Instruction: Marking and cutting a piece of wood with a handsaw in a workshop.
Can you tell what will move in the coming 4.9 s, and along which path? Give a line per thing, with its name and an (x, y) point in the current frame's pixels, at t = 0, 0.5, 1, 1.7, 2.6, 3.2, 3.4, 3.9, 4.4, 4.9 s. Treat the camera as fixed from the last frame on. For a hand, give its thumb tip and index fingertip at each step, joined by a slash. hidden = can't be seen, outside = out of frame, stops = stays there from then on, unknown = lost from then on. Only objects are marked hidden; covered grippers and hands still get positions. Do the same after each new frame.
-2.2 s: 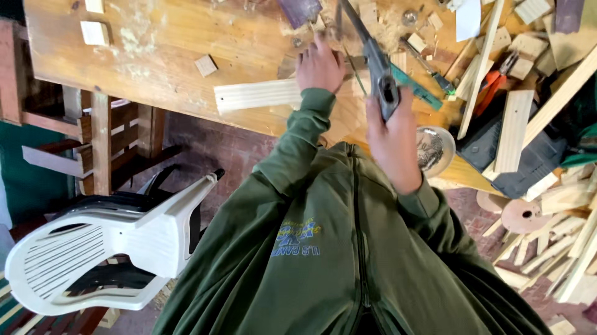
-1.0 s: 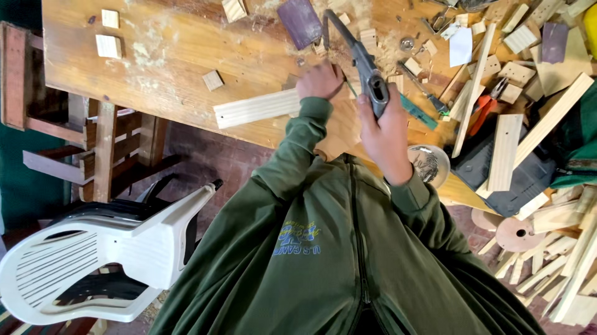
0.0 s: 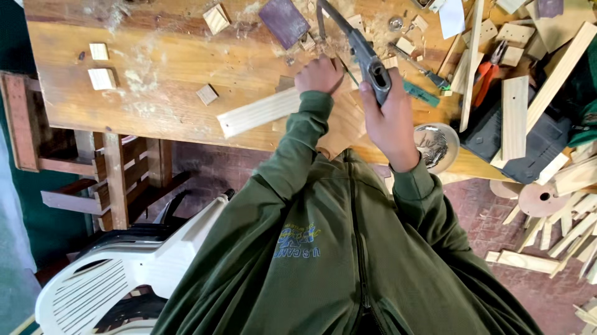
grey hacksaw: (360, 48) (374, 48) (414, 62) (407, 51) (405, 60) (410, 63) (405, 60) (412, 58) (401, 66) (400, 69)
long pale wooden slat with a hole: (304, 97) (321, 100) (339, 107) (335, 95) (335, 99) (329, 99) (330, 98) (325, 97) (319, 99) (315, 102)
left hand: (334, 60)/(326, 69) (334, 53)/(329, 66) (353, 62)/(348, 70) (358, 64)/(348, 73) (361, 62)/(347, 77) (358, 61)/(344, 75) (361, 61)/(348, 74) (350, 55)/(335, 71) stops
right hand: (364, 84)/(376, 87) (377, 89)/(388, 94) (408, 99)/(409, 97) (404, 93)/(413, 94) (401, 98)/(412, 98) (409, 105)/(419, 100) (403, 97)/(411, 95) (421, 95)/(409, 102) (402, 113)/(407, 110) (402, 110)/(408, 106)

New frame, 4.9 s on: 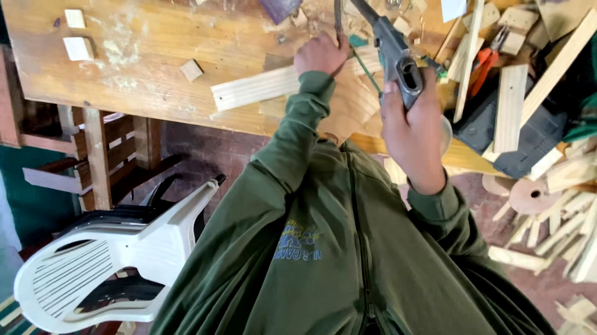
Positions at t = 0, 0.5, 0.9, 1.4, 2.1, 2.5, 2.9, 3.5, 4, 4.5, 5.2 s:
grey hacksaw: (389, 40) (389, 33) (403, 38) (398, 43) (387, 34) (396, 44) (415, 52) (397, 44) (392, 47) (401, 38) (396, 27)
long pale wooden slat with a hole: (300, 78) (305, 75) (306, 78) (307, 76) (307, 77) (313, 82) (313, 83) (317, 72) (317, 72) (307, 68) (309, 58)
notched plywood board: (353, 107) (353, 107) (353, 107) (353, 107) (353, 107) (353, 107) (353, 107) (344, 92) (354, 105) (347, 103) (347, 103)
left hand: (343, 36)/(326, 51) (345, 33)/(329, 34) (348, 40)/(331, 53) (346, 35)/(330, 48) (346, 32)/(328, 42) (346, 33)/(329, 45) (337, 36)/(332, 21) (358, 129)/(355, 112) (332, 102)/(330, 92) (343, 20)/(338, 14) (341, 29)/(339, 24)
right hand: (389, 86)/(396, 84) (386, 61)/(388, 57) (403, 76)/(406, 81) (397, 93)/(404, 91) (380, 72)/(386, 68) (389, 81)/(397, 81) (407, 94)/(417, 100) (380, 95)/(395, 91) (378, 100)/(391, 96) (397, 91)/(401, 95) (407, 85)/(387, 94)

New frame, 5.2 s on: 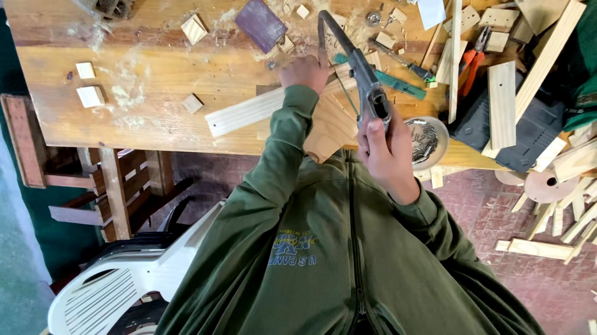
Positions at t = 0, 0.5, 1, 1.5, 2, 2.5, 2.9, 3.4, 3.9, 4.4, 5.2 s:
long pale wooden slat with a hole: (291, 95) (288, 97) (284, 102) (286, 106) (283, 103) (286, 107) (290, 104) (286, 103) (284, 104) (286, 103) (292, 108)
left hand: (323, 57)/(322, 52) (321, 53)/(314, 79) (323, 61)/(314, 76) (317, 61)/(314, 81) (319, 57)/(315, 76) (318, 59)/(315, 70) (315, 56)/(311, 71) (316, 57)/(313, 71) (317, 59)/(315, 77) (316, 56)/(313, 71) (311, 101)/(304, 94)
right hand: (375, 119)/(363, 124) (370, 123)/(356, 126) (360, 109)/(357, 112) (360, 112)/(357, 115) (366, 100)/(363, 79) (364, 100)/(362, 111) (358, 118)/(359, 126) (357, 101)/(359, 101) (355, 99)/(358, 93) (370, 94)/(376, 85) (372, 112)/(365, 106)

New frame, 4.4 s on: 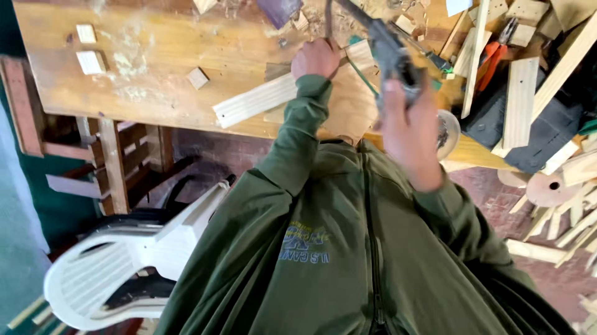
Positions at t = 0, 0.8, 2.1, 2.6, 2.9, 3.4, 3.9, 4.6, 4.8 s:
grey hacksaw: (384, 45) (376, 50) (386, 56) (397, 50) (413, 46) (452, 56) (399, 43) (397, 44) (405, 48)
long pale wooden slat with a hole: (297, 85) (305, 88) (310, 87) (310, 87) (302, 78) (311, 80) (301, 84) (315, 83) (313, 87)
notched plywood board: (349, 111) (349, 111) (338, 111) (338, 106) (335, 102) (355, 108) (339, 108) (341, 112) (346, 122)
left hand: (331, 37)/(326, 53) (323, 84)/(316, 77) (349, 145)/(341, 124) (377, 148)/(382, 117) (391, 122)/(393, 98) (340, 141)/(332, 90) (347, 144)/(323, 108) (342, 152)/(326, 120) (324, 148)/(327, 126)
right hand: (391, 79)/(396, 70) (389, 100)/(381, 93) (380, 99)/(381, 77) (394, 93)/(399, 76) (402, 100)/(412, 77) (434, 111)/(447, 101) (390, 108)/(401, 85) (386, 103)/(399, 92) (394, 103)/(408, 94)

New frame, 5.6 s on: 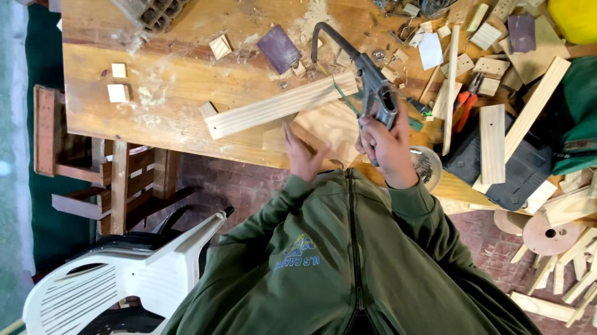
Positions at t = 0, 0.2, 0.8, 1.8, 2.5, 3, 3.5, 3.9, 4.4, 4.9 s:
grey hacksaw: (367, 71) (366, 68) (345, 77) (324, 69) (332, 70) (331, 67) (334, 68) (334, 76) (344, 89) (345, 73)
long pale wooden slat with a hole: (291, 100) (291, 100) (292, 107) (287, 107) (288, 107) (290, 110) (287, 110) (291, 111) (292, 112) (291, 116)
left hand: (330, 143)/(287, 122) (328, 134)/(292, 114) (323, 93)/(304, 79) (306, 77)/(302, 85) (315, 80)/(309, 86) (312, 80)/(309, 88) (311, 77)/(306, 86) (314, 78)/(309, 90) (317, 78)/(311, 92) (313, 80)/(312, 97)
right hand: (360, 119)/(371, 111) (359, 120)/(371, 111) (339, 123)/(347, 116) (327, 108)/(331, 105) (333, 100)/(336, 99) (334, 101)/(339, 103) (337, 103)/(343, 109) (334, 113)/(339, 115) (347, 128)/(354, 129) (347, 107)/(353, 110)

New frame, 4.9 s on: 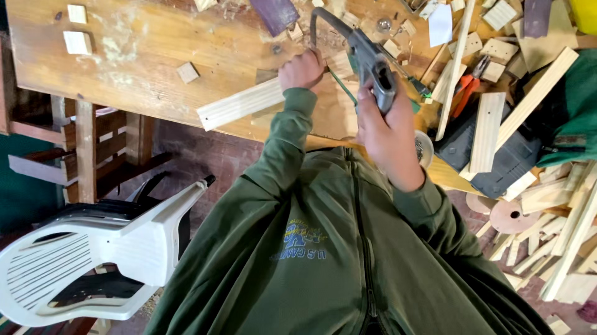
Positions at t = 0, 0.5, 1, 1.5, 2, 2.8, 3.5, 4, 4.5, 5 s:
grey hacksaw: (364, 51) (351, 49) (347, 44) (355, 59) (348, 58) (348, 69) (391, 70) (426, 72) (419, 80) (441, 77)
long pale wooden slat with a hole: (285, 88) (283, 90) (288, 89) (288, 90) (287, 90) (288, 89) (287, 85) (304, 74) (317, 87) (353, 95)
left hand: (313, 49)/(310, 69) (314, 52)/(309, 69) (311, 48)/(310, 70) (313, 52)/(310, 70) (313, 52)/(311, 67) (312, 47)/(310, 67) (308, 76)/(323, 61) (316, 87)/(316, 56) (337, 99)/(326, 67) (350, 140)/(348, 104)
right hand: (361, 92)/(367, 97) (354, 93)/(359, 94) (347, 85)/(350, 87) (356, 102)/(356, 96) (349, 103)/(356, 101) (349, 118)/(348, 108) (389, 120)/(384, 109) (411, 131)/(414, 121) (406, 132)/(409, 127) (423, 129)/(430, 124)

